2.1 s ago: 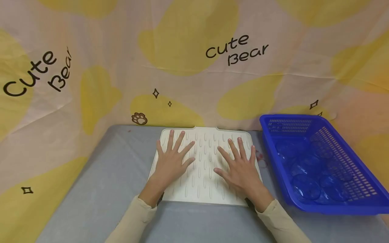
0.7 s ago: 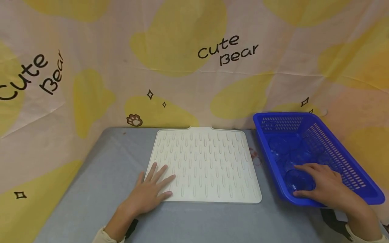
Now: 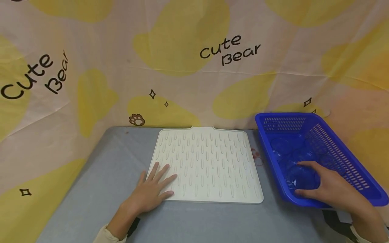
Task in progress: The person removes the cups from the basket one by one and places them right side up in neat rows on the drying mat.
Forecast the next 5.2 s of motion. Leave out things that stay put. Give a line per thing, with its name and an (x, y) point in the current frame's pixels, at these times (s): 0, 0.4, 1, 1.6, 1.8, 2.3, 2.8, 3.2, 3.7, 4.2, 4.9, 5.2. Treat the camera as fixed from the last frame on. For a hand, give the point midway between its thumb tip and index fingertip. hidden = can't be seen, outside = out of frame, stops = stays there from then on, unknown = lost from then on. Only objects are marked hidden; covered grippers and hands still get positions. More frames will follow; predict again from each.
clear blue glass cup: (301, 178) (300, 171) (285, 155) (212, 152) (201, 149) (187, 143) (184, 138) stops
right hand: (294, 177) (296, 167) (277, 151) (207, 149) (196, 147) (182, 139) (180, 133) (179, 133) (179, 132) (206, 150) (294, 167) (314, 174)

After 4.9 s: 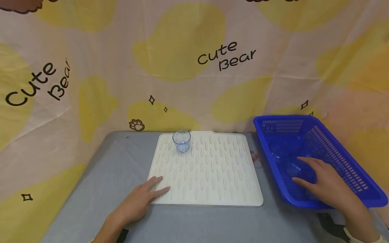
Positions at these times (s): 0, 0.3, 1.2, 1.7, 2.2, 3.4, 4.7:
clear blue glass cup: (318, 189) (318, 189) (300, 180) (298, 183) (300, 178) (281, 153) (208, 144)
right hand: (293, 169) (312, 176) (293, 176) (295, 181) (294, 178) (277, 148) (205, 140)

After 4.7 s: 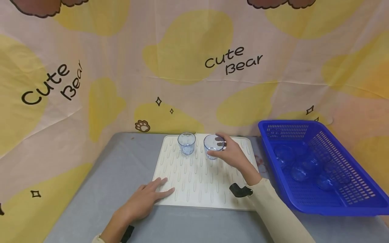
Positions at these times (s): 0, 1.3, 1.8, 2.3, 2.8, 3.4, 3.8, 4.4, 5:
right hand: (210, 143) (207, 140) (220, 147) (241, 157) (278, 158) (301, 164) (299, 165) (298, 173) (292, 172)

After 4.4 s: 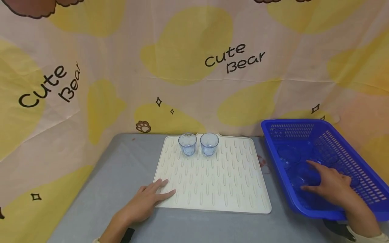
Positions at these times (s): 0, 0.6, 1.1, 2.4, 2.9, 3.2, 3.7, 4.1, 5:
clear blue glass cup: (305, 175) (303, 173) (303, 172) (280, 161) (249, 154) (239, 150) (232, 146) stops
right hand: (303, 174) (297, 173) (299, 168) (277, 157) (244, 151) (235, 146) (229, 142) (226, 141) (238, 140)

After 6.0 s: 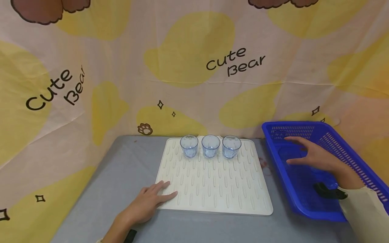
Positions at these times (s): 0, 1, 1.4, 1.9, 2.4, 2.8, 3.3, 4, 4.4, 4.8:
clear blue glass cup: (291, 156) (293, 156) (292, 152) (292, 140) (256, 141) (228, 148) (205, 159) (187, 171) stops
right hand: (284, 150) (285, 157) (285, 150) (288, 134) (252, 136) (223, 145) (199, 156) (181, 169) stops

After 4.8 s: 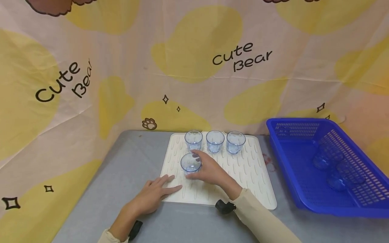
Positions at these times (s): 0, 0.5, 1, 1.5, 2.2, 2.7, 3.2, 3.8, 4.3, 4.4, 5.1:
clear blue glass cup: (344, 178) (344, 178) (344, 178) (343, 176) (342, 175) (337, 176) (331, 175) (321, 167) (312, 166) (309, 165) (283, 158)
right hand: (187, 164) (224, 159) (281, 157) (328, 159) (339, 167) (334, 170) (329, 171) (317, 162) (306, 160) (303, 159) (277, 154)

